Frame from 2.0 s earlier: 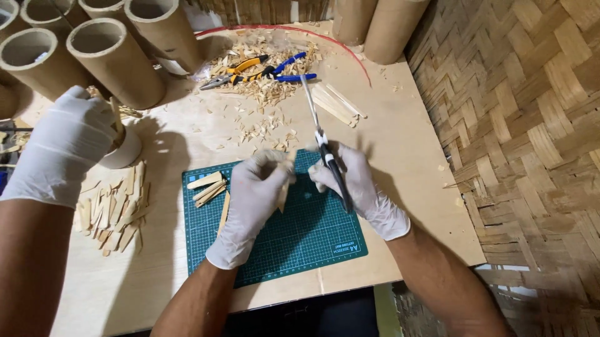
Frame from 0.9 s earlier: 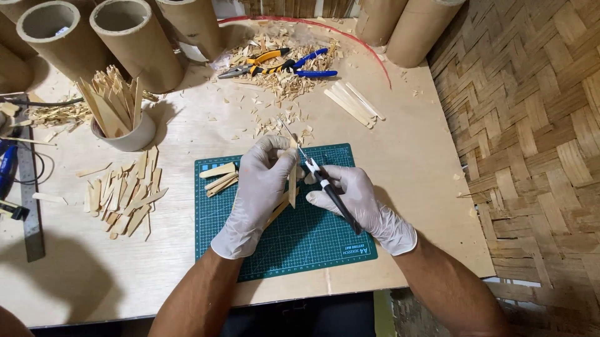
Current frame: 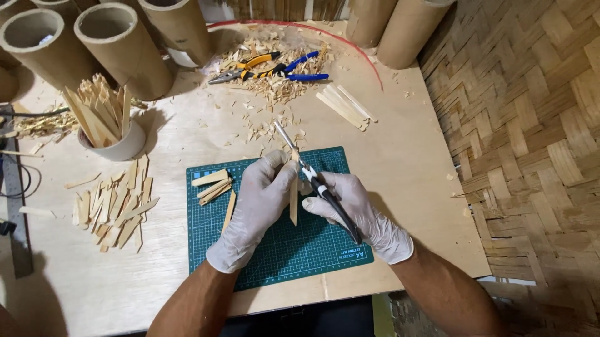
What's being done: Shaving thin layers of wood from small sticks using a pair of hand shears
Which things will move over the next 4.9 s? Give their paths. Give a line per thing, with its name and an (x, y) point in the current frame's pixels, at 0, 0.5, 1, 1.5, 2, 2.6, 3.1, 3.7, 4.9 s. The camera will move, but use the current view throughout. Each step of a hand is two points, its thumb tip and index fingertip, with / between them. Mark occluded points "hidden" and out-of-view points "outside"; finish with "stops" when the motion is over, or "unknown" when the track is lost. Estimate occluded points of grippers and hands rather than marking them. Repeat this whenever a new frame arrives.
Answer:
black and white shears: (312, 178) (312, 178) (312, 178) (314, 175) (317, 166) (388, 110) (349, 111) (332, 142) (312, 175)
flat wooden stick: (294, 189) (295, 190) (295, 190) (297, 195) (299, 191) (276, 192) (272, 220) (272, 220) hidden
flat wooden stick: hidden hidden hidden hidden hidden hidden hidden (294, 141) (291, 178)
left hand: (296, 162)/(302, 176) (296, 162)/(302, 176) (298, 163)/(302, 177) (301, 167)/(305, 178) (296, 162)/(302, 174) (284, 175)/(277, 168) (286, 160)/(282, 157) (277, 146)/(272, 127) (293, 161)/(288, 154)
right hand: (301, 203)/(305, 193) (300, 201)/(306, 193) (301, 204)/(302, 198) (301, 200)/(305, 192) (304, 192)/(307, 181) (382, 121)/(392, 104) (355, 126)/(361, 102) (307, 166)/(315, 148) (306, 204)/(305, 185)

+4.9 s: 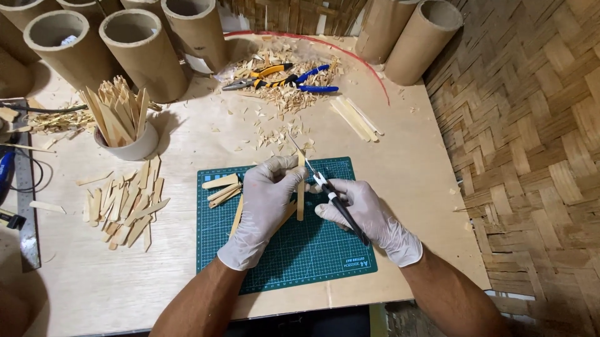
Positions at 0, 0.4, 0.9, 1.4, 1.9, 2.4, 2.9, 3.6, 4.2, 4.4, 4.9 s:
black and white shears: (322, 183) (322, 185) (325, 188) (323, 189) (324, 175) (391, 137) (342, 165) (318, 182) stops
flat wooden stick: (301, 185) (301, 189) (307, 198) (305, 204) (301, 177) (337, 185) (303, 187) (295, 183) (297, 190) (303, 195) (304, 199)
left hand: (305, 169)/(299, 161) (310, 170)/(309, 171) (320, 179)/(316, 173) (319, 184)/(313, 174) (304, 163)/(298, 158) (318, 200)/(316, 201) (313, 175)/(313, 177) (301, 167)/(301, 162) (305, 169)/(310, 171) (313, 175)/(315, 174) (316, 177)/(317, 174)
right hand: (316, 211)/(315, 192) (317, 213)/(316, 200) (315, 213)/(314, 202) (310, 209)/(312, 204) (309, 201)/(312, 178) (354, 156)/(367, 139) (327, 187)/(328, 171) (309, 210)/(308, 196) (310, 213)/(311, 203) (309, 208)/(313, 201) (308, 208)/(309, 199)

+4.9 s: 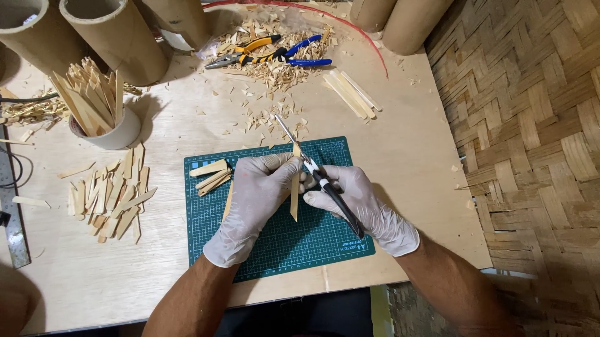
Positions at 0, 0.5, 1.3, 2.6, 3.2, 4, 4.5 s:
black and white shears: (312, 169) (313, 168) (400, 97) (380, 100) (315, 160) (312, 167) (313, 169)
flat wooden stick: (295, 183) (295, 185) (273, 210) hidden hidden hidden hidden
flat wooden stick: hidden hidden hidden (346, 89) (287, 162) (291, 170) (298, 177)
left hand: (308, 160)/(309, 156) (313, 163)/(313, 160) (295, 184)/(286, 167) (296, 152)/(294, 133) (287, 148)/(285, 139) (288, 153)/(285, 142) (308, 160)/(306, 155)
right hand: (301, 193)/(302, 183) (301, 193)/(303, 185) (395, 110)/(405, 91) (359, 123)/(370, 108) (309, 192)/(307, 167) (306, 196)/(305, 177) (304, 196)/(304, 181)

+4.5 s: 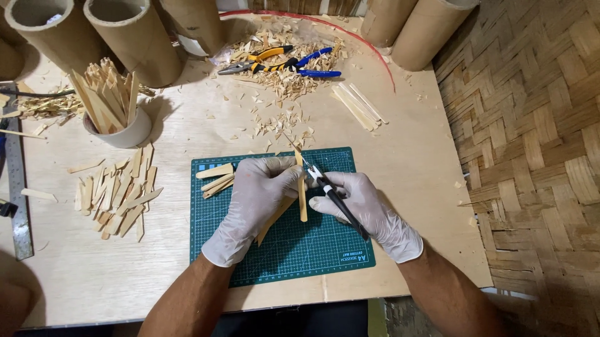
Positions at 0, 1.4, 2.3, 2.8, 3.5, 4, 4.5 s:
black and white shears: (318, 178) (320, 181) (337, 151) (359, 142) (323, 163) (311, 173) (311, 176)
flat wooden stick: (302, 185) (305, 197) (298, 161) (326, 179) (294, 176) stops
left hand: (313, 169)/(312, 164) (309, 177)/(310, 173) (290, 147)/(284, 149) (326, 189)/(321, 169) (297, 158)/(302, 160) (289, 153)/(291, 154) (295, 154)/(294, 154)
right hand: (307, 204)/(308, 189) (314, 209)/(310, 198) (316, 183)/(321, 153) (338, 165)/(350, 132) (313, 190)/(313, 169) (305, 205)/(304, 183) (303, 207)/(303, 192)

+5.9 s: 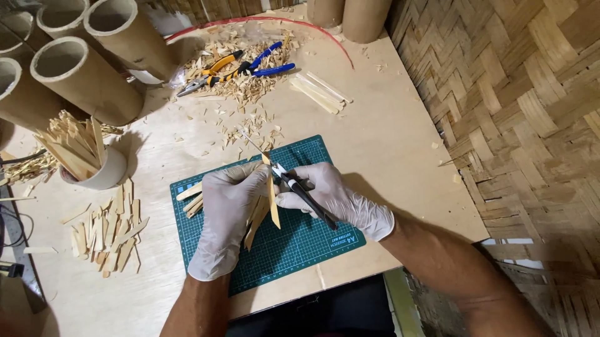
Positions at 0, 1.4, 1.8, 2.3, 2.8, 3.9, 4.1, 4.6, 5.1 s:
black and white shears: (283, 175) (327, 79) (327, 86) (283, 136) (305, 122) (267, 165) (267, 165) (271, 166) (272, 164)
flat wooden stick: (272, 192) (254, 224) hidden hidden hidden hidden hidden hidden hidden
pair of flat wooden sticks: hidden hidden (297, 94) (249, 153) (281, 171) (234, 154) (237, 153) (239, 156) (247, 160)
left hand: (274, 168)/(272, 164) (239, 150)/(239, 145) (255, 155)/(249, 135) (255, 152)/(253, 142) (289, 172)/(292, 172) (244, 159)/(232, 135) (247, 160)/(236, 134) (251, 163)/(241, 139) (264, 169)/(262, 159)
right hand: (272, 196)/(277, 183) (328, 94)/(332, 73) (314, 119)/(319, 99) (268, 168)/(277, 137) (281, 155)/(290, 119) (260, 193)/(262, 180) (259, 191)/(260, 179) (264, 195)/(266, 182) (261, 191)/(268, 182)

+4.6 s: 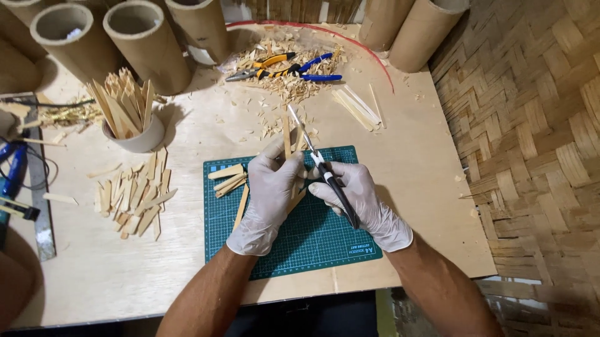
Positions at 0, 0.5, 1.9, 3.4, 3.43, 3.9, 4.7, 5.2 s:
black and white shears: (320, 163) (324, 161) (331, 151) (323, 162) (321, 162) (316, 164) (320, 164) (315, 169)
pair of flat wooden sticks: (290, 147) (300, 152) (294, 160) (283, 152) (282, 152) (282, 151) (290, 156) (290, 172)
left hand: (301, 156)/(294, 132) (313, 164)/(314, 154) (303, 152)/(300, 144) (298, 148)/(298, 136) (299, 148)/(297, 134) (302, 146)/(294, 129) (310, 145)/(309, 144) (301, 144)/(298, 150)
right hand: (309, 188)/(310, 177) (310, 183)/(314, 177) (315, 170)/(319, 161) (310, 184)/(319, 179) (310, 185)/(316, 178) (306, 188)/(305, 173) (309, 189)/(310, 177) (308, 198)/(306, 179)

